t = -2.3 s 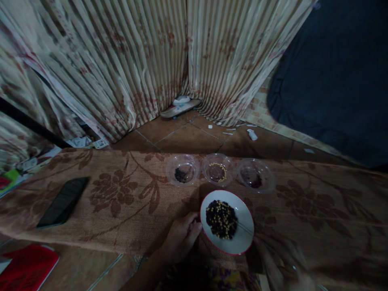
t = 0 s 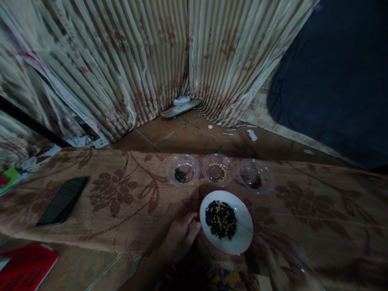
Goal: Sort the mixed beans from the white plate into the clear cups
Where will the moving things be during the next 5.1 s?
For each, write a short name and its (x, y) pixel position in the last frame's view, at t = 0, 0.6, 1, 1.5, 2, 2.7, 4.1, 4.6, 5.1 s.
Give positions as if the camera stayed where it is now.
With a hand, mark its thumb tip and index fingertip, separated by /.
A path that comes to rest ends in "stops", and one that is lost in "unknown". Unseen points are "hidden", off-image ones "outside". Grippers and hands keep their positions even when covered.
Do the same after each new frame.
metal tweezers: (258, 237) (270, 205) (263, 244) (256, 238) (254, 238) (251, 188) (253, 230) (254, 232) (253, 225)
right hand: (262, 246)/(261, 240) (256, 202)/(255, 202) (262, 252)/(260, 245) (255, 244)/(251, 237) (253, 243)/(250, 236) (245, 188)/(242, 186) (255, 237)/(255, 233) (254, 236)/(254, 234) (248, 228)/(249, 227)

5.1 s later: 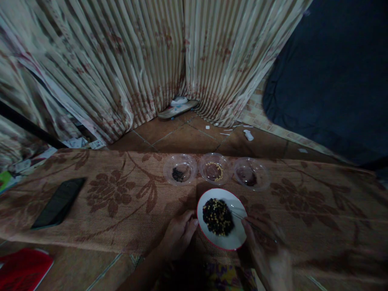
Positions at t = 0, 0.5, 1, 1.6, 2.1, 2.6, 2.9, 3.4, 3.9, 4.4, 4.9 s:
metal tweezers: (249, 221) (248, 219) (249, 221) (247, 220) (287, 196) (261, 215) (249, 224) (247, 223) (248, 225) (284, 195) (264, 209)
right hand: (244, 223)/(245, 223) (244, 224)/(242, 222) (246, 225)/(245, 223) (245, 226)/(243, 221) (278, 195)/(276, 194) unknown

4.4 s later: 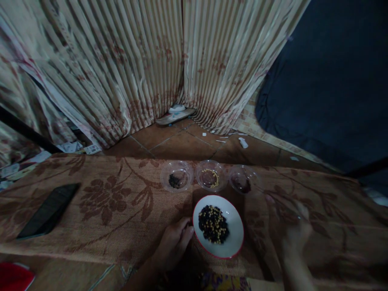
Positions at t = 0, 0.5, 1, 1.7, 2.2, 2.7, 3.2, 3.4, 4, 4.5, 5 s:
metal tweezers: (276, 202) (258, 216) (242, 229) (280, 208) (250, 233) (246, 244) (246, 238) (246, 237) (246, 239) (224, 208) (225, 220)

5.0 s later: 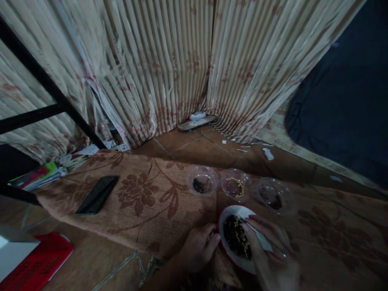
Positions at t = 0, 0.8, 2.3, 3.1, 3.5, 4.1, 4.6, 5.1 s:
metal tweezers: (258, 231) (211, 268) (220, 208) (220, 211) (219, 212) (218, 210) (222, 212) (221, 212)
left hand: (219, 236)/(224, 235) (232, 259)/(235, 263) (228, 213)/(226, 215) (229, 212)/(223, 216) (232, 217)/(226, 213) (226, 216)/(225, 212) stops

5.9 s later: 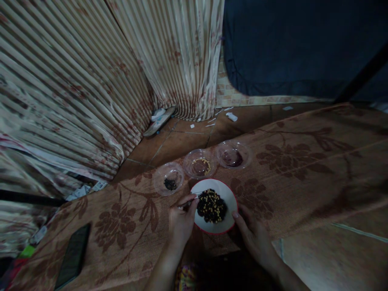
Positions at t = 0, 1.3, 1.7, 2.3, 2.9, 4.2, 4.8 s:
metal tweezers: (190, 201) (151, 196) (185, 203) (190, 202) stops
left hand: (197, 200)/(197, 197) (158, 192)/(159, 191) (193, 203)/(193, 200) (196, 203)/(198, 200) stops
right hand: (233, 214)/(229, 203) (237, 215)/(236, 208) (234, 213)/(231, 207) stops

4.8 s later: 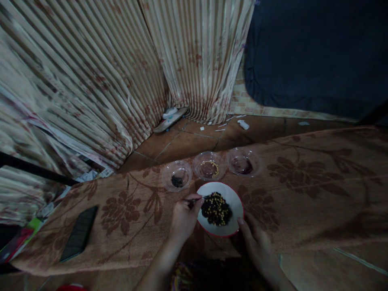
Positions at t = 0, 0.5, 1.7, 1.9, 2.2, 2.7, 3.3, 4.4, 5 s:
metal tweezers: (196, 200) (196, 199) (153, 188) (155, 190) (178, 198) (199, 197) (200, 197) stops
left hand: (202, 200)/(204, 198) (201, 199)/(204, 198) (162, 184)/(163, 187) (165, 187)/(164, 189) (189, 198)/(190, 194) (207, 197)/(208, 197) stops

